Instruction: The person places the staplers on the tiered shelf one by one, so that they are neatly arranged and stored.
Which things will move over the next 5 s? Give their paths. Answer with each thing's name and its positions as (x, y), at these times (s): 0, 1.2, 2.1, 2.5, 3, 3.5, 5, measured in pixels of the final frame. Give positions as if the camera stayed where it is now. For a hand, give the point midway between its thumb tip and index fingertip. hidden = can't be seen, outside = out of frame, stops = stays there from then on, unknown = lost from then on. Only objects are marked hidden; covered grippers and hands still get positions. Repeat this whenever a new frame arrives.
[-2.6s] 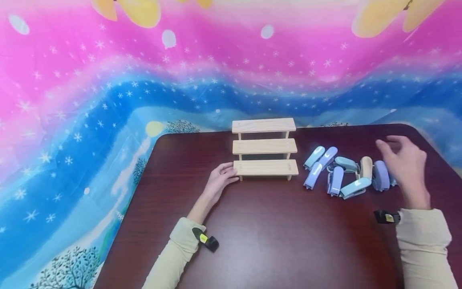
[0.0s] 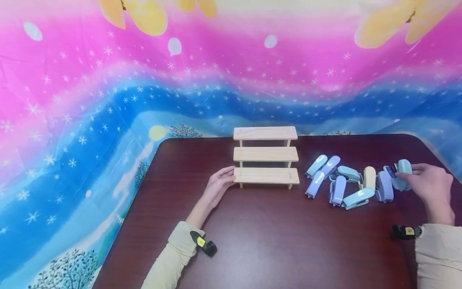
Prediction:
light blue stapler: (402, 174) (403, 156) (383, 152) (370, 152) (353, 155) (343, 156) (307, 140)
right hand: (412, 174) (418, 151) (394, 146) (381, 147) (363, 149) (351, 150) (312, 131)

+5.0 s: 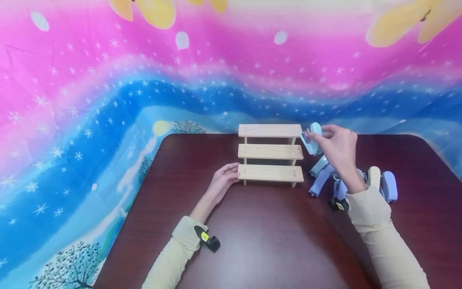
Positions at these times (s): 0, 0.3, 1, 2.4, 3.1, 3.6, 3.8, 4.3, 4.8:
light blue stapler: (313, 139) (306, 130) (295, 121) stops
right hand: (318, 130) (310, 121) (299, 113) (304, 120) (340, 140) (349, 147) (348, 150) (337, 156) (328, 161)

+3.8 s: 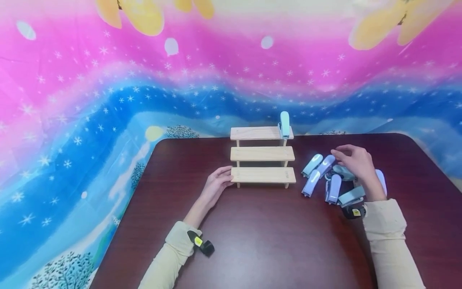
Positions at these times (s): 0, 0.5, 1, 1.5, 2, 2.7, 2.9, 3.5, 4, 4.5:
lavender stapler: (326, 164) (322, 165) (319, 164) (318, 164) (321, 156) (321, 151) (322, 150) (327, 146) (320, 131) (307, 123)
right hand: (338, 149) (328, 156) (320, 161) (323, 160) (329, 150) (331, 143) (332, 142) (337, 137) (331, 122) (317, 114)

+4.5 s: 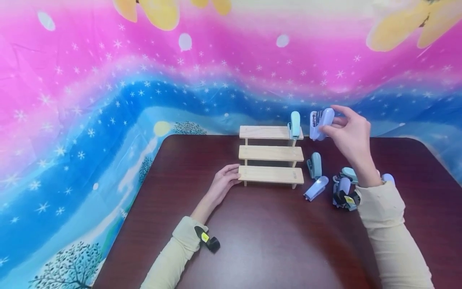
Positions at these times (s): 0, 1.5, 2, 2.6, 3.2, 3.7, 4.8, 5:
lavender stapler: (321, 124) (281, 121) (272, 122) stops
right hand: (329, 115) (287, 114) (277, 115) (273, 121) (282, 115) (314, 131) (326, 146) (325, 147)

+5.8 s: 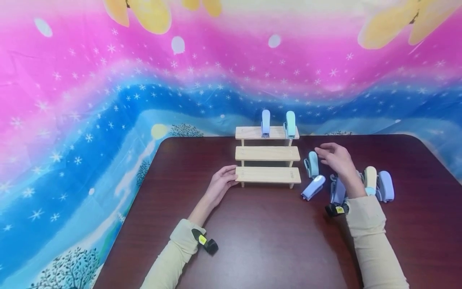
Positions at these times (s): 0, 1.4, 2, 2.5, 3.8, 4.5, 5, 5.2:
light blue stapler: (312, 164) (311, 164) (311, 164) (314, 158) (315, 148) stops
right hand: (322, 146) (314, 157) (316, 158) (320, 150) (321, 139) stops

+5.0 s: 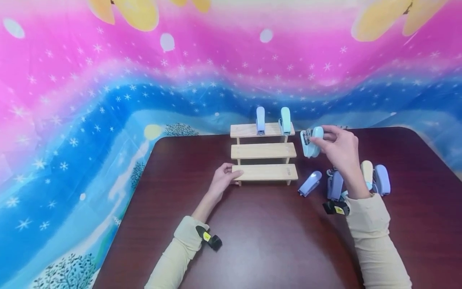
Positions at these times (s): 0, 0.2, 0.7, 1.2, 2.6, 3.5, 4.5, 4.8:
light blue stapler: (312, 142) (312, 142) (311, 142) (307, 137) (274, 107) (251, 113) (242, 121) (241, 122)
right hand: (318, 131) (318, 132) (317, 132) (314, 126) (277, 97) (254, 103) (244, 114) (243, 113)

